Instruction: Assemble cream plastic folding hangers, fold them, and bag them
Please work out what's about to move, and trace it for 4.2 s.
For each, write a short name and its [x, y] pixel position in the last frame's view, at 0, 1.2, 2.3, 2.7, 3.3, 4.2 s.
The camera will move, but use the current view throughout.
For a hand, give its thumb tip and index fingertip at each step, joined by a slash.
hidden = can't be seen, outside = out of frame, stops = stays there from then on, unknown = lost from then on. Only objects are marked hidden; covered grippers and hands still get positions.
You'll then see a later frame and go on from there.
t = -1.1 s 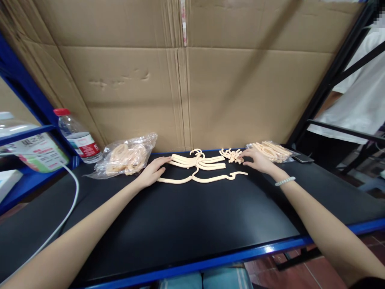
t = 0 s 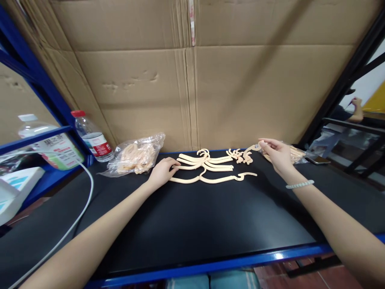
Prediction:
cream plastic folding hanger: [202, 165] [205, 164] [204, 158] [205, 157] [201, 157] [205, 180]
small cream hooked hanger arm: [251, 149] [235, 151] [242, 155] [246, 151] [247, 150] [250, 175]
left hand: [178, 168]/[181, 167] [182, 164]/[178, 166] [181, 165]/[176, 165] [181, 164]/[177, 165] [177, 168]/[178, 168] [173, 182]/[175, 185]
right hand: [260, 142]/[258, 140] [244, 151]/[241, 153] [236, 162]/[240, 165] [236, 159]/[240, 162] [236, 159]/[234, 157] [253, 175]/[252, 174]

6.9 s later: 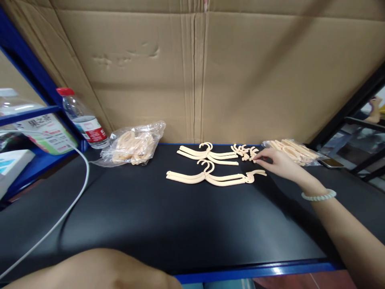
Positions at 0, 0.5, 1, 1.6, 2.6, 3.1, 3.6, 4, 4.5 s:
cream plastic folding hanger: [207, 157] [207, 157] [207, 157] [207, 157] [206, 158] [205, 154] [199, 138] [205, 149] [208, 150]
small cream hooked hanger arm: [253, 153] [253, 153] [253, 153] [253, 153] [257, 152] [257, 152] [258, 147] [254, 137] [253, 140]
right hand: [258, 160]/[254, 161] [256, 160]/[253, 160] [252, 157]/[247, 152] [256, 154]/[252, 151] [255, 158]/[250, 157] [257, 153]/[252, 154] [260, 147]/[255, 142] [251, 153]/[253, 151] [245, 156]/[245, 156]

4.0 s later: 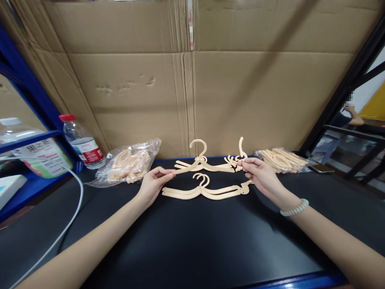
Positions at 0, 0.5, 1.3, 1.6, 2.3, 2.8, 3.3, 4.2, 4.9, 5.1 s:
cream plastic folding hanger: [199, 163] [202, 164] [203, 165] [203, 166] [203, 167] [203, 166] [205, 161] [197, 176] [203, 195] [203, 194]
small cream hooked hanger arm: [242, 150] [242, 152] [243, 164] [242, 163] [241, 164] [243, 163] [247, 159] [249, 176] [250, 189] [249, 189]
left hand: [176, 175]/[168, 175] [176, 177]/[169, 175] [176, 177]/[169, 176] [177, 178]/[169, 176] [177, 178]/[170, 177] [177, 178]/[171, 177] [181, 179]/[175, 179] [168, 185]/[165, 188] [172, 198]/[170, 201] [172, 197]/[170, 200]
right hand: [242, 165]/[245, 162] [237, 168]/[238, 168] [238, 172]/[242, 172] [238, 174]/[241, 172] [237, 172]/[240, 174] [237, 171]/[241, 173] [238, 168]/[241, 169] [252, 176]/[250, 173] [252, 190]/[254, 189] [251, 187]/[254, 186]

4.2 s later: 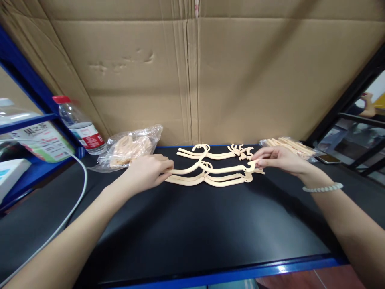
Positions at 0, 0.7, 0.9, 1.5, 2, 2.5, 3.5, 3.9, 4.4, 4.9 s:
cream plastic folding hanger: [200, 163] [204, 182] [204, 181] [202, 181] [207, 177] [207, 178] [209, 188] stops
small cream hooked hanger arm: [253, 165] [252, 177] [252, 177] [246, 178] [251, 174] [256, 176] stops
small cream hooked hanger arm: [249, 151] [249, 151] [249, 151] [249, 151] [249, 151] [249, 151] [248, 152] [255, 148] [256, 147] [252, 144]
left hand: [170, 171]/[167, 174] [174, 184]/[172, 187] [174, 183]/[172, 186] [173, 183]/[173, 186] [178, 178]/[180, 179] [176, 173]/[178, 170] [173, 170]/[177, 169] [177, 169]/[181, 167] [189, 157]/[193, 153] [194, 155]/[197, 154]
right hand: [257, 164]/[254, 161] [255, 178]/[257, 177] [254, 175]/[257, 175] [237, 184]/[230, 174] [239, 180]/[235, 172] [254, 151]/[252, 153] [251, 156]/[247, 158] [262, 145]/[257, 145] [262, 142]/[259, 141] [262, 141]/[256, 144]

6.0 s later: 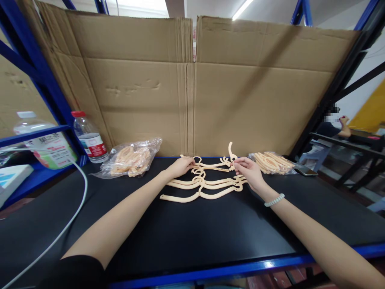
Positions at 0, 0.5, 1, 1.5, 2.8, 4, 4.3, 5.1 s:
cream plastic folding hanger: [199, 193] [199, 193] [199, 193] [199, 193] [199, 193] [199, 193] [199, 193] [198, 184]
cream plastic folding hanger: [196, 165] [199, 159] [191, 164] [191, 171] [191, 172] [193, 179] [196, 197] [197, 188]
small cream hooked hanger arm: [232, 153] [235, 151] [242, 162] [236, 163] [234, 163] [244, 169] [243, 194] [242, 188]
left hand: [193, 166]/[194, 167] [190, 160]/[194, 161] [185, 172]/[189, 170] [182, 179]/[188, 177] [182, 180]/[188, 177] [180, 185]/[182, 186] [181, 203]/[182, 206] [184, 195]/[186, 194]
right hand: [233, 163]/[235, 163] [235, 162]/[239, 162] [233, 165]/[234, 163] [228, 173]/[229, 173] [223, 174]/[229, 173] [240, 171]/[239, 171] [242, 191]/[240, 190] [233, 178]/[233, 177]

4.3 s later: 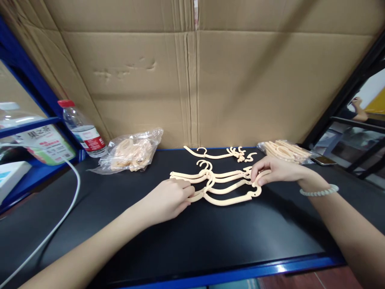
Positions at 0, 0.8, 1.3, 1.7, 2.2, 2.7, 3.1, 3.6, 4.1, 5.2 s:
cream plastic folding hanger: [208, 187] [206, 179] [206, 177] stops
cream plastic folding hanger: [204, 193] [205, 183] [206, 181] stops
small cream hooked hanger arm: [257, 188] [254, 181] [258, 174] stops
left hand: [187, 199]/[189, 202] [191, 190]/[192, 189] [193, 188]/[195, 188] [188, 184]/[195, 183] [189, 183]/[193, 173] [187, 181]/[195, 174] [195, 188]/[201, 190] [194, 188]/[198, 191] [193, 187]/[199, 189] [186, 174]/[189, 176]
right hand: [256, 186]/[253, 184] [244, 170]/[244, 169] [226, 187]/[218, 173] [226, 184]/[218, 173] [225, 183]/[218, 170] [225, 184]/[218, 171] [225, 184]/[218, 171] [225, 184]/[218, 171] [230, 175]/[224, 165] [251, 157]/[247, 158]

